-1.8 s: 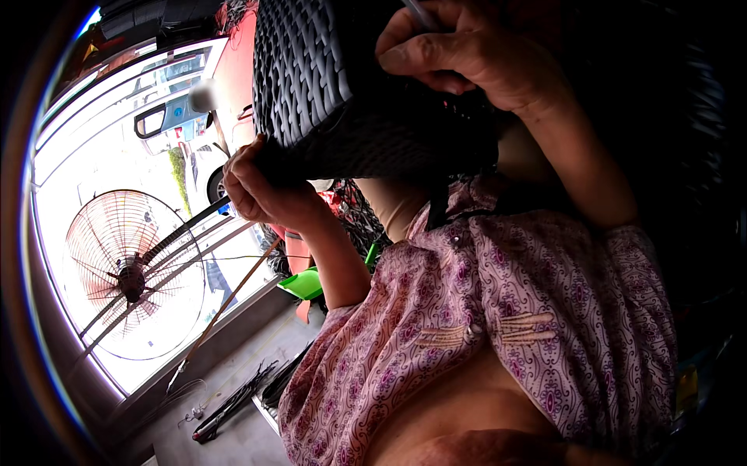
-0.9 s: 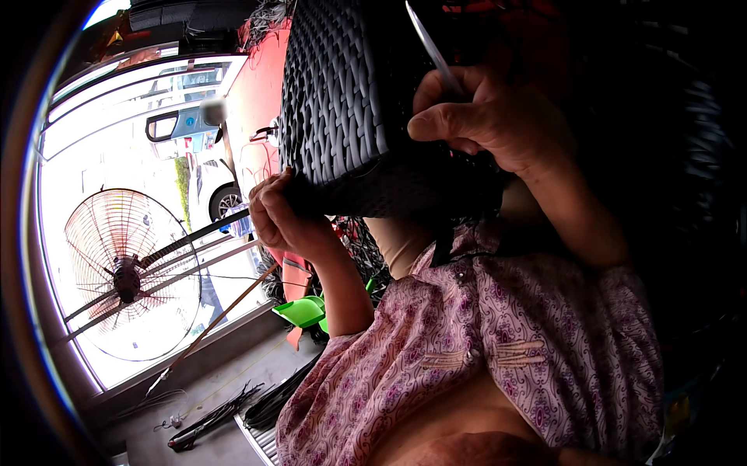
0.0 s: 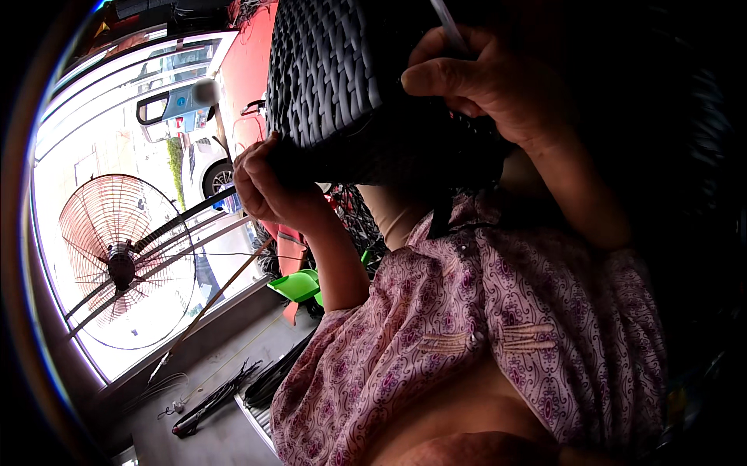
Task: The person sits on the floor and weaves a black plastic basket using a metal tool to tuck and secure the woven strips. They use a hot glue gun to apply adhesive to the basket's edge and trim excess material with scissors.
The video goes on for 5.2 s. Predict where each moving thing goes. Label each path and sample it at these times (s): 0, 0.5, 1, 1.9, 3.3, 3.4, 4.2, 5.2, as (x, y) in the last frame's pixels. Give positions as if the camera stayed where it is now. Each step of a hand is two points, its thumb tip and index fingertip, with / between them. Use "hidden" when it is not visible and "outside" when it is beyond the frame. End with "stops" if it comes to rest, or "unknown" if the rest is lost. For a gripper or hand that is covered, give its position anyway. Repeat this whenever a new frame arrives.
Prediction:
black woven plastic basket: (371, 99) (370, 97) (370, 96) (372, 104) (369, 106) (368, 106) (372, 104) (391, 101)
pointed metal weaving tool: (451, 28) (445, 28) (435, 30) (438, 23) (437, 32) (437, 31) (440, 34) (541, 42)
left hand: (245, 163)/(269, 148) (245, 168)/(275, 152) (242, 171)/(273, 152) (236, 168)/(262, 153) (239, 164)/(260, 153) (239, 165)/(260, 154) (242, 166)/(268, 152) (295, 134)/(302, 122)
right hand: (402, 88)/(411, 84) (409, 89)/(414, 87) (399, 83)/(407, 85) (382, 54)/(399, 60) (378, 87)/(394, 72) (380, 89)/(394, 75) (400, 79)/(398, 69) (527, 29)/(483, 41)

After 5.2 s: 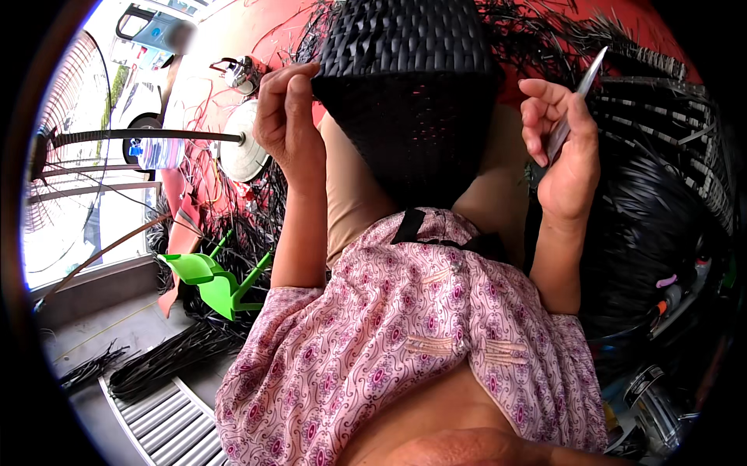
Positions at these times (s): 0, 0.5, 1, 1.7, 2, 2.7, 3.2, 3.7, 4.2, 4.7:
black woven plastic basket: (409, 93) (425, 87) (436, 85) (435, 85) (433, 88) (438, 88) (439, 87) (440, 86) (445, 86) (445, 90)
pointed metal weaving tool: (572, 107) (527, 73) outside (410, 21) (406, 14) (407, 8) (397, 20) (378, 36) (387, 22) (396, 21)
left hand: (295, 75)/(309, 67) (308, 92)/(310, 86) (344, 100)/(351, 96) (358, 104)/(362, 100) (353, 103)/(358, 96) (351, 103)/(357, 94) (351, 102)/(360, 95) (350, 95)/(358, 90) stops
right hand: (572, 94)/(521, 86) (518, 98)/(519, 81) (432, 32)/(431, 28) (433, 58)/(429, 54) (431, 54)/(436, 53) (437, 40)/(444, 36) (437, 45)/(450, 41) (438, 45)/(453, 37) (433, 46)/(448, 49) (432, 49)/(442, 48)

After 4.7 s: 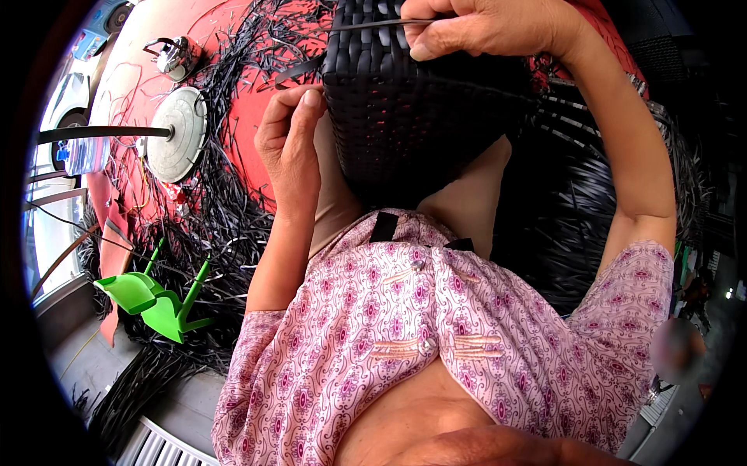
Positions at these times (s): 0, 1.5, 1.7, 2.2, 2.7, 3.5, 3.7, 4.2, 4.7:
black woven plastic basket: (418, 99) (438, 91) (448, 91) (449, 94) (458, 90) (459, 94) (467, 93) (465, 104) (467, 98)
pointed metal weaving tool: (383, 23) (494, 90) (495, 93) (498, 88) (510, 82) (504, 74) (506, 82) (497, 133) (470, 125)
left hand: (310, 94)/(320, 96) (452, 12)/(462, 14) (458, 13)/(469, 14) (462, 15)/(475, 18) (469, 13)/(479, 16) (473, 15)/(482, 15) (479, 20)/(489, 20) (483, 25)/(490, 27) (485, 44)/(489, 47)
right hand: (418, 57)/(423, 56) (541, 130)/(522, 93) (548, 128)/(527, 97) (557, 122)/(539, 96) (565, 110)/(546, 84) (566, 99)/(541, 70) (558, 135)/(535, 85) (496, 165)/(498, 122) (452, 161)/(466, 125)

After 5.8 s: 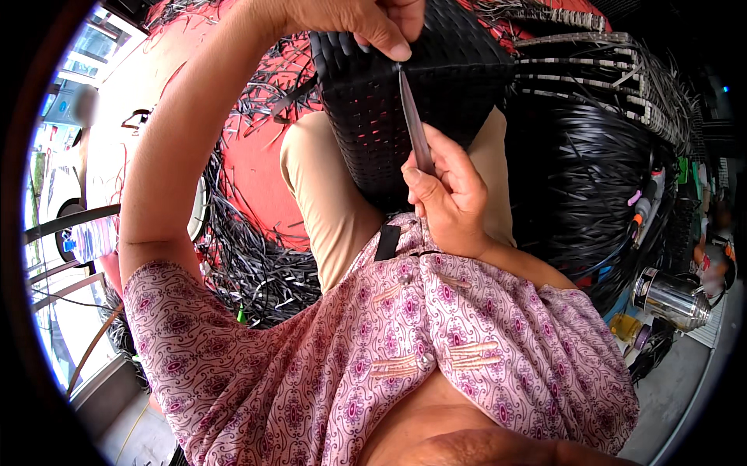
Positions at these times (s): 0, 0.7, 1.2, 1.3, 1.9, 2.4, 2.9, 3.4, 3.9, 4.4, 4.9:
black woven plastic basket: (409, 93) (410, 102) (414, 99) (414, 101) (413, 99) (413, 101) (412, 98) (394, 91) (359, 104) (362, 106) (365, 107)
pointed metal weaving tool: (414, 126) (435, 131) (427, 125) (427, 125) (459, 116) (479, 111) (441, 9) (400, 18) (369, 60) (359, 67) (354, 65)
left hand: (406, 56)/(405, 54) (390, 77)/(399, 50) (389, 86)/(408, 45) (388, 88)/(409, 46) (394, 86)/(408, 49) (396, 83)/(398, 52) (388, 92)/(383, 64) (368, 100)/(320, 79) (340, 120)/(284, 104) (345, 128)/(285, 109) (352, 137)/(293, 110)
right hand: (408, 171)/(417, 124) (441, 177)/(432, 131) (425, 167)/(427, 122) (423, 167)/(426, 122) (492, 148)/(455, 123) (501, 141)/(488, 101) (420, 34)/(420, 29) (433, 23)/(409, 7) (407, 51)/(405, 33) (413, 36)/(437, 18) (383, 36)/(392, 20)

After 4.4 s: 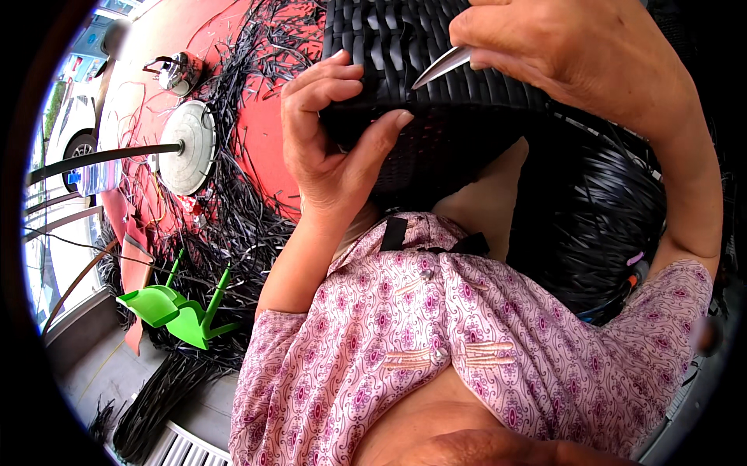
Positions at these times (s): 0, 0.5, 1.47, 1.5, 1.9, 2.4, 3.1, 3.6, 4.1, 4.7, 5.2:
black woven plastic basket: (430, 99) (433, 101) (434, 105) (434, 105) (437, 107) (437, 112) (440, 121) (445, 123) (435, 128) (435, 123) (431, 123)
pointed metal weaving tool: (446, 64) (440, 61) (447, 62) (448, 61) (450, 66) (435, 81) (431, 102) (428, 72) (425, 89) (421, 78) (413, 80)
left hand: (405, 114)/(354, 83) (410, 125)/(363, 86) (408, 133)/(362, 91) unknown
right hand: (505, 51)/(533, 44) (475, 41)/(488, 29) (502, 53)/(527, 46) (503, 53)/(529, 46) (499, 64)/(534, 56) (478, 74)/(525, 62) (416, 61)/(463, 41) (405, 48)/(448, 24) (411, 48)/(467, 32) (410, 40)/(459, 28) (396, 35)/(452, 21)

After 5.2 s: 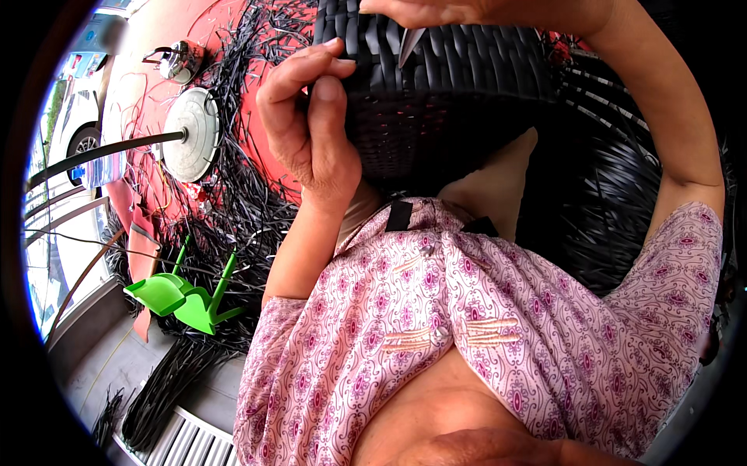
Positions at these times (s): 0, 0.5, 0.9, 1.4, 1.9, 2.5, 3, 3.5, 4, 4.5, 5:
black woven plastic basket: (432, 91) (437, 88) (438, 88) (438, 88) (433, 94) (430, 92) (426, 97) (447, 77) (461, 68) (451, 66) (441, 79)
pointed metal weaving tool: (411, 43) (417, 37) (421, 46) (432, 38) (419, 53) (422, 59) (421, 72) (510, 110) (553, 136) (525, 144) (520, 156)
left hand: (326, 80)/(315, 59) (331, 74)/(321, 53) (334, 77)/(322, 56) (329, 74)/(321, 53) (329, 77)/(318, 58) (329, 86)/(321, 67) (324, 94)/(313, 77) (406, 101)/(383, 77) (372, 92)/(376, 59) (343, 79)/(354, 55) (339, 75)/(356, 45)
right hand: outside outside outside outside (432, 7)/outside (405, 17)/outside (394, 33)/(453, 9) unknown

